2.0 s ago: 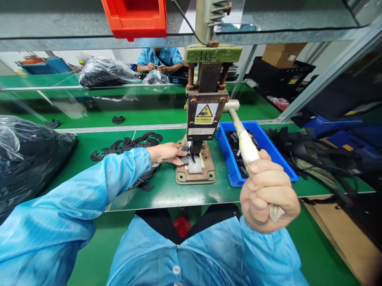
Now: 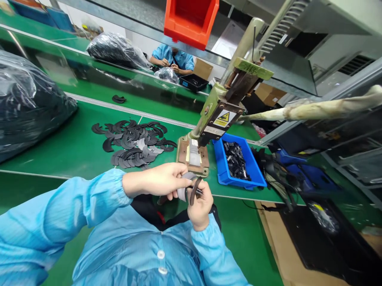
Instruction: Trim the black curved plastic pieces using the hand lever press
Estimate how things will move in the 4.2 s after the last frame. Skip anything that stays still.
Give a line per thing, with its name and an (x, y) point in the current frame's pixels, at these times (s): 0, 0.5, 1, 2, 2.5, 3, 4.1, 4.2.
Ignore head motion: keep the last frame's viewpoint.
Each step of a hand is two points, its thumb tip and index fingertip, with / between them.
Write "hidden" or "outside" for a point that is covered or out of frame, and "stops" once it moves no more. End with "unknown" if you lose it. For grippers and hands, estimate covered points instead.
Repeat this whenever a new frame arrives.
black plastic clip with curved pads: (191, 189) (187, 183) (189, 189) (169, 109) stops
left hand: (197, 183)/(187, 183) (194, 177)/(181, 178) (189, 184)/(181, 173) (175, 116)/(170, 116) (177, 171)/(178, 168) (175, 172)/(176, 171) (179, 191)/(182, 188) (179, 192)/(182, 189)
right hand: (189, 187)/(190, 188) (191, 189)/(189, 184) (189, 194)/(189, 195) (209, 201)/(207, 194) unknown

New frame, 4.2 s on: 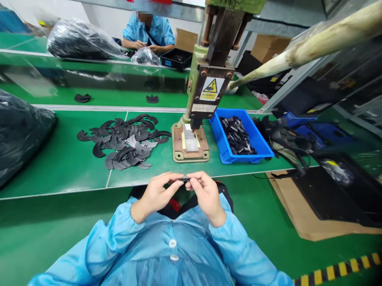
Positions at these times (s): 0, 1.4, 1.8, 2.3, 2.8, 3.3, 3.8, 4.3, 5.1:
tape-wrapped press lever: (301, 52) (320, 51) (271, 104) (250, 119) (249, 121) (282, 86) (246, 118) stops
black plastic clip: (186, 179) (189, 136) (191, 135) (171, 130) (184, 136) (191, 135) stops
dark curved flat piece: hidden hidden hidden hidden hidden hidden hidden (152, 127) (179, 132)
left hand: (180, 182)/(183, 178) (185, 138)/(188, 138) (186, 137)/(190, 137) (168, 132)/(171, 131) (178, 137)/(181, 137) (185, 137)/(189, 137) (186, 138)/(190, 138) (154, 130)/(156, 127) (182, 129)/(175, 132)
right hand: (191, 178)/(188, 177) outside/(369, 8) (302, 115)/(285, 128) (261, 145)/(257, 154) (256, 149)/(253, 155) (338, 66)/(303, 100) (250, 147)/(248, 153) stops

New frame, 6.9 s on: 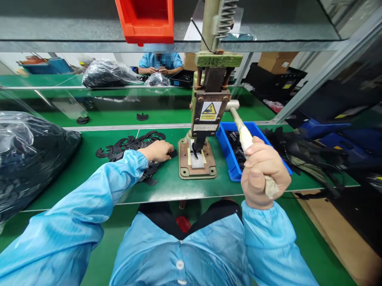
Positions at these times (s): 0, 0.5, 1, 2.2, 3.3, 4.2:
tape-wrapped press lever: (245, 137) (245, 137) (245, 138) (249, 132) hidden (324, 57)
black plastic clip: (196, 152) (196, 152) (196, 152) (195, 152) (193, 197) (205, 227)
dark curved flat piece: (196, 155) (196, 155) (196, 155) (196, 155) (187, 200) (200, 239)
dark curved flat piece: (172, 153) (176, 146) (187, 148) (188, 153) (179, 196) (187, 228)
left hand: (170, 159)/(171, 154) (182, 154)/(170, 152) (192, 150)/(185, 150) (193, 153)/(189, 152) (178, 201)/(177, 195) (189, 249)/(186, 220)
right hand: (251, 170)/(249, 174) (251, 169)/(250, 174) (250, 170)/(251, 175) (264, 160)/(262, 165) (180, 201)/(188, 190) (194, 224)/(197, 216)

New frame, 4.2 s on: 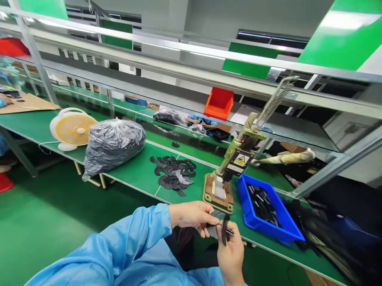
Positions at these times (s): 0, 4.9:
black plastic clip: (226, 230) (195, 147)

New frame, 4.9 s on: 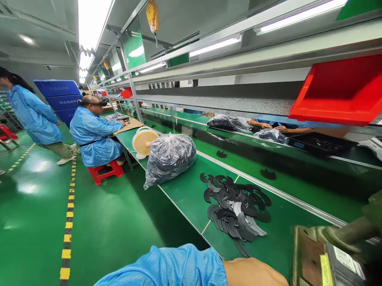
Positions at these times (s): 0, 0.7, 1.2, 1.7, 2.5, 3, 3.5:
black plastic clip: hidden hidden hidden outside outside (322, 283) outside

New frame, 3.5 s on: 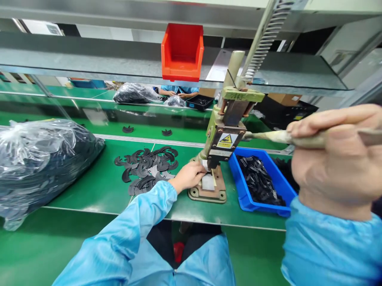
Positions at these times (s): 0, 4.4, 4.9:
left hand: (204, 174)/(207, 174) (176, 154)/(179, 152) (180, 151)/(185, 150)

